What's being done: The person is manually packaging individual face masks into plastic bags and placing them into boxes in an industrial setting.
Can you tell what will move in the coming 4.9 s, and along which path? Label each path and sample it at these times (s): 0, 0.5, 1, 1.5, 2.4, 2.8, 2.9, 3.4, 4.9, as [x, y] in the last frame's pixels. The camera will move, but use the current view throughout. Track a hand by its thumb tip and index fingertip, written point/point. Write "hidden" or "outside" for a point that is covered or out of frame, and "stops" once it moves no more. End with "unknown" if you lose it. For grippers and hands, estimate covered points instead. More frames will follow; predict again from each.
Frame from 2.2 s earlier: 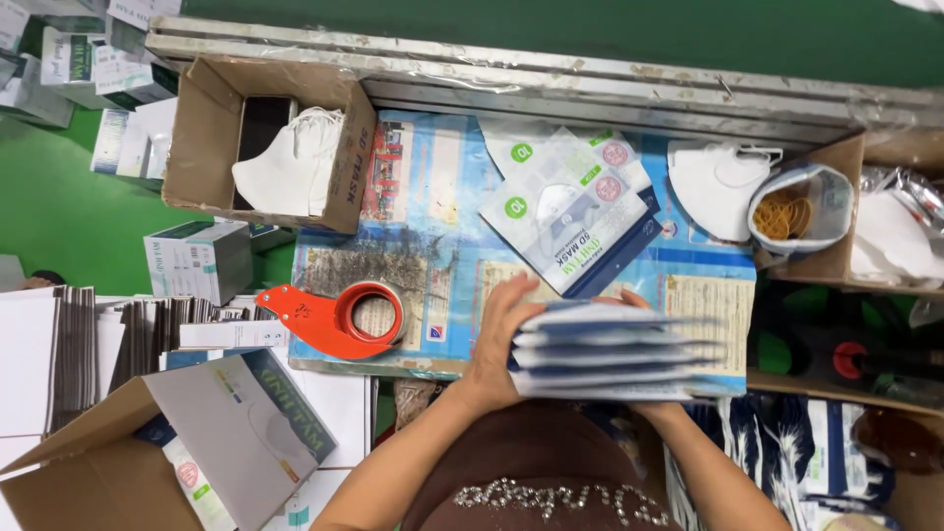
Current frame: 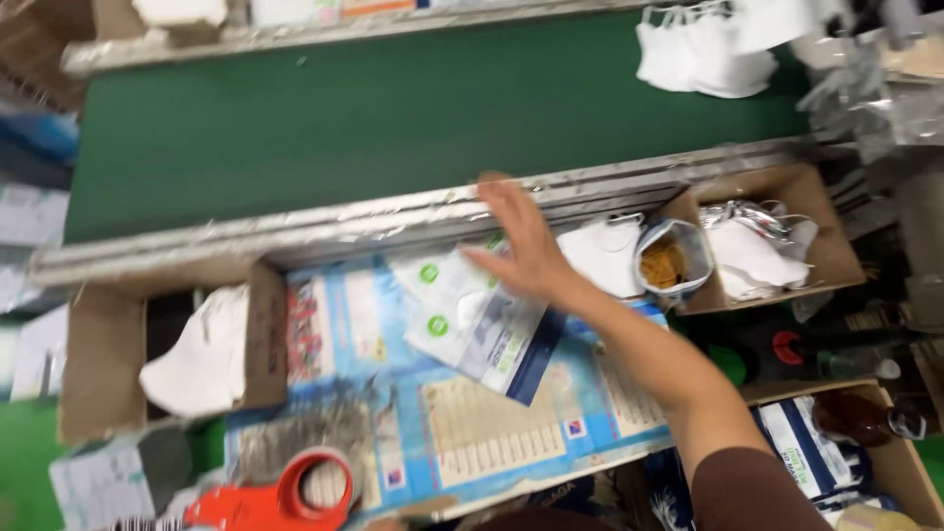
bunch of white face masks: [701, 56] [701, 56] [605, 45] [473, 288] [526, 445] [521, 480] [543, 489] [614, 346] hidden
mask pouch with navy top: [487, 330] [487, 330] [487, 330] [487, 330] [487, 330] [487, 330] [487, 330] [481, 319] [539, 455]
right hand: [473, 253]/[480, 191] [500, 162]/[520, 97] [591, 85]/[614, 50] [517, 312]/[507, 284] [541, 467]/[534, 421] [527, 470]/[516, 423] [533, 473]/[518, 417] [584, 366]/[570, 356] [557, 465]/[547, 452]

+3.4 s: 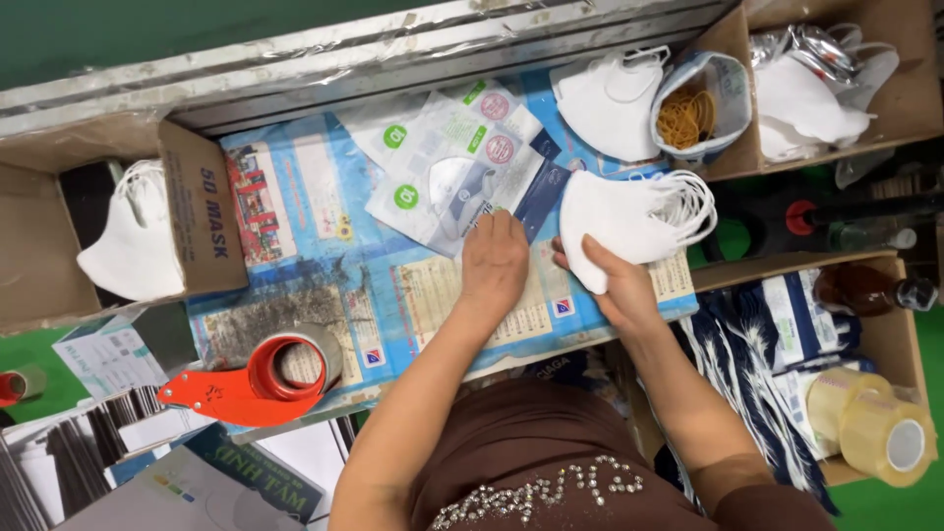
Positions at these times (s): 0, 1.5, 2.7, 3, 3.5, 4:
white printed cardboard box: [207, 490] [207, 490] [207, 490] [207, 490] [207, 490] outside
mask pouch with navy top: [469, 183] [528, 338] [514, 315] [348, 238] [275, 241] [204, 395]
left hand: [512, 242]/[513, 232] [560, 365]/[540, 304] [473, 308]/[465, 276] [347, 227]/[298, 209] [346, 240]/[306, 201] outside
right hand: [587, 237]/[572, 225] [549, 339]/[538, 327] [580, 312]/[573, 306] [559, 300]/[549, 293] [498, 335]/[495, 324] [419, 488]/[393, 476]

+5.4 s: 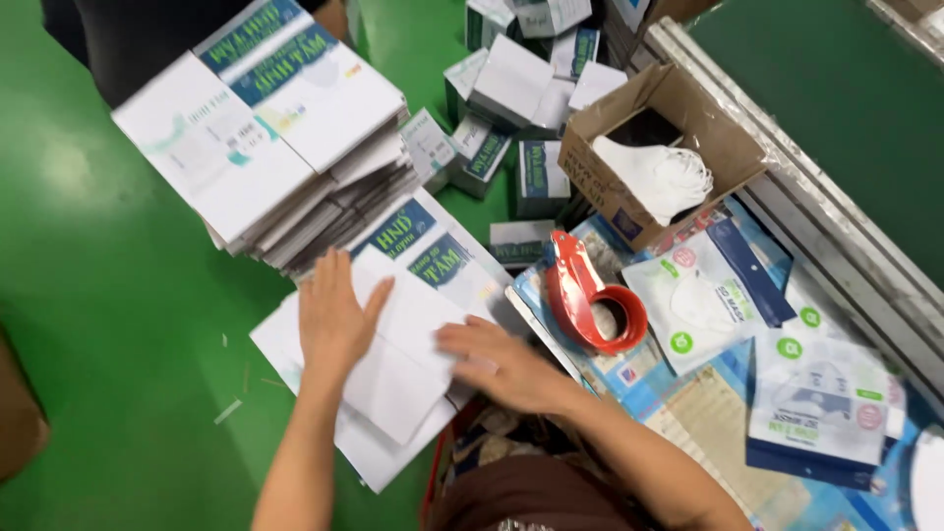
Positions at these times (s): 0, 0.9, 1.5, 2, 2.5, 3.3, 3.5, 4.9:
white printed cardboard box: [395, 342] [415, 362] [415, 362] [416, 351] [415, 341] [385, 342] [381, 350] hidden
white printed cardboard box: [428, 280] [428, 280] [428, 280] [428, 280] [428, 280] [428, 280] [428, 280] [327, 341]
red tape dispenser: [590, 299] [441, 356] [455, 392] [433, 385] [575, 430] [591, 303] stops
left hand: [373, 282]/[335, 255] [341, 287]/[347, 287] [323, 281]/[332, 283] [360, 302]/[338, 301] [383, 308]/[361, 309] [318, 342]/[340, 346] [335, 378]/[352, 367] [221, 359]/[225, 331]
right hand: [464, 373]/[454, 332] [488, 379]/[481, 341] [507, 405]/[501, 345] [470, 384]/[474, 338] [614, 435]/[605, 388] [544, 360]/[560, 313] [460, 447]/[468, 360] [469, 383]/[463, 359]

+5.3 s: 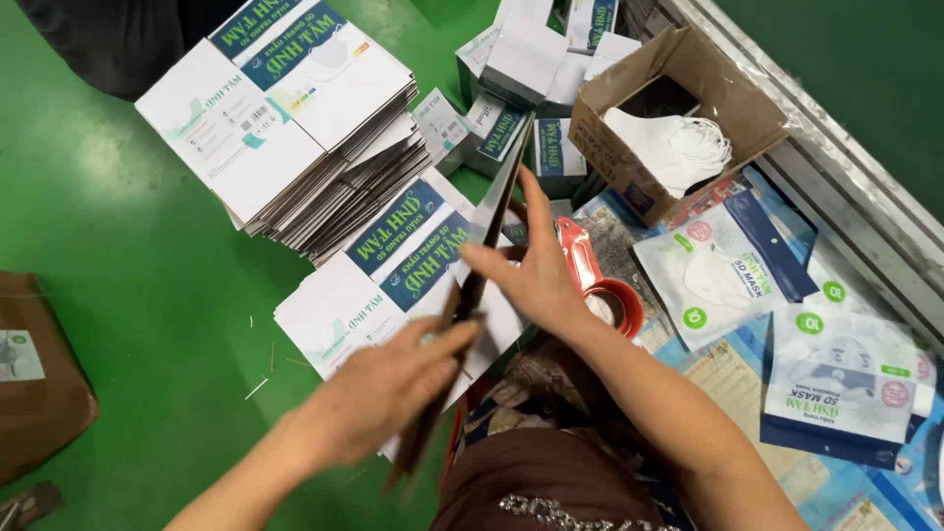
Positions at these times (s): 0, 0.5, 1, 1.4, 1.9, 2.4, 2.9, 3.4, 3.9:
white printed cardboard box: [465, 302] [416, 285] [402, 300] [402, 313] [421, 273] [424, 308] [424, 308] [406, 299] [403, 288]
red tape dispenser: [597, 283] [597, 283] [597, 283] [597, 283] [600, 275] [433, 253] [439, 284] [402, 264] [431, 276]
left hand: [443, 375]/[469, 329] [315, 278]/[250, 194] [439, 374]/[400, 296] [358, 283]/[337, 240] [380, 209]/[340, 210] [371, 230]/[360, 235] [368, 224]/[388, 227] [344, 220]/[354, 222] [349, 269]/[341, 236]
right hand: [472, 267]/[516, 177] [540, 301]/[516, 245] [511, 293]/[493, 233] [430, 329]/[424, 285] [566, 312]/[597, 279] [495, 291]/[490, 254] [505, 323]/[494, 277] [432, 284]/[441, 235] [472, 297]/[472, 259]

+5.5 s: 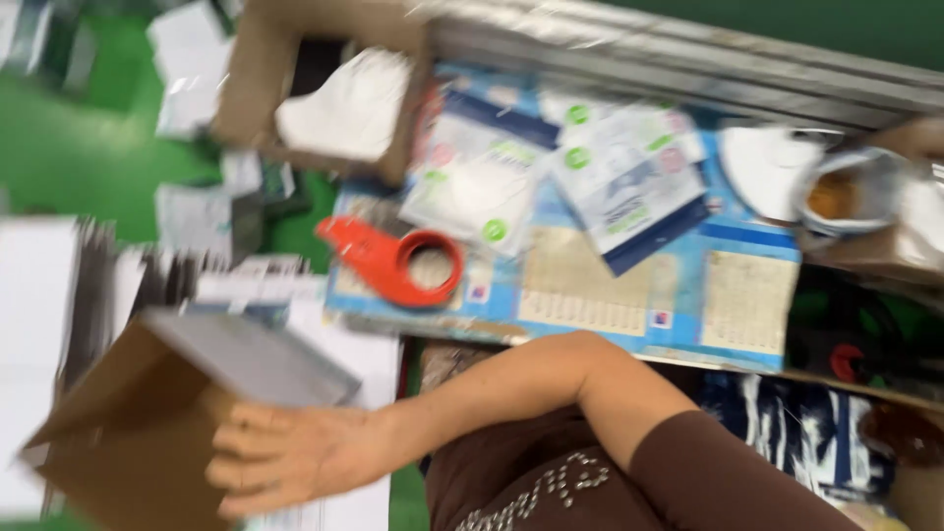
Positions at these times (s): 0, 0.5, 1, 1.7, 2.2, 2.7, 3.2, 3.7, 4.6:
white printed cardboard box: [184, 420] hidden hidden hidden hidden [290, 361] [290, 361] [290, 361] hidden
bunch of white face masks: hidden outside outside outside [592, 252] [729, 341] [642, 333] [796, 284] [768, 242]
mask pouch with navy top: [631, 195] [631, 195] [631, 195] [631, 195] [631, 195] [631, 195] [631, 195] [674, 188] [663, 190]
right hand: [289, 483]/[240, 499] [614, 186]/[640, 120] [731, 80]/[785, 37] outside [612, 294]/[612, 261] [646, 363]/[652, 325] [633, 346]/[647, 302] [707, 306]/[704, 287] [688, 263]/[687, 240]

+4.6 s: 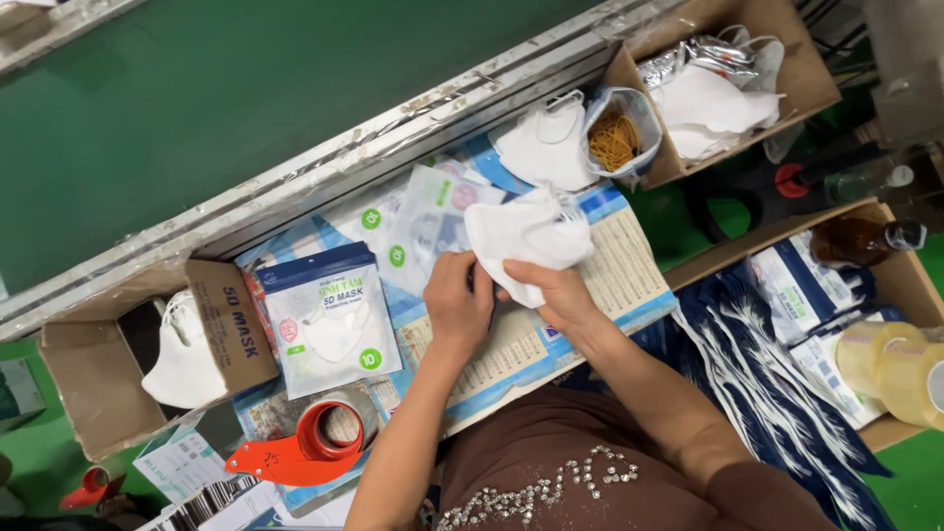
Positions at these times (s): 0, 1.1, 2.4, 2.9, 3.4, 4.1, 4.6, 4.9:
mask pouch with navy top: [443, 229] [478, 354] [464, 383] [289, 319] [265, 370] stops
left hand: [482, 262]/[476, 257] [538, 371]/[503, 315] [447, 327]/[440, 298] [286, 293]/[229, 273] [423, 304]/[399, 283] [429, 277]/[381, 264] stops
right hand: [512, 264]/[504, 239] [528, 355]/[528, 338] [555, 323]/[562, 325] unknown

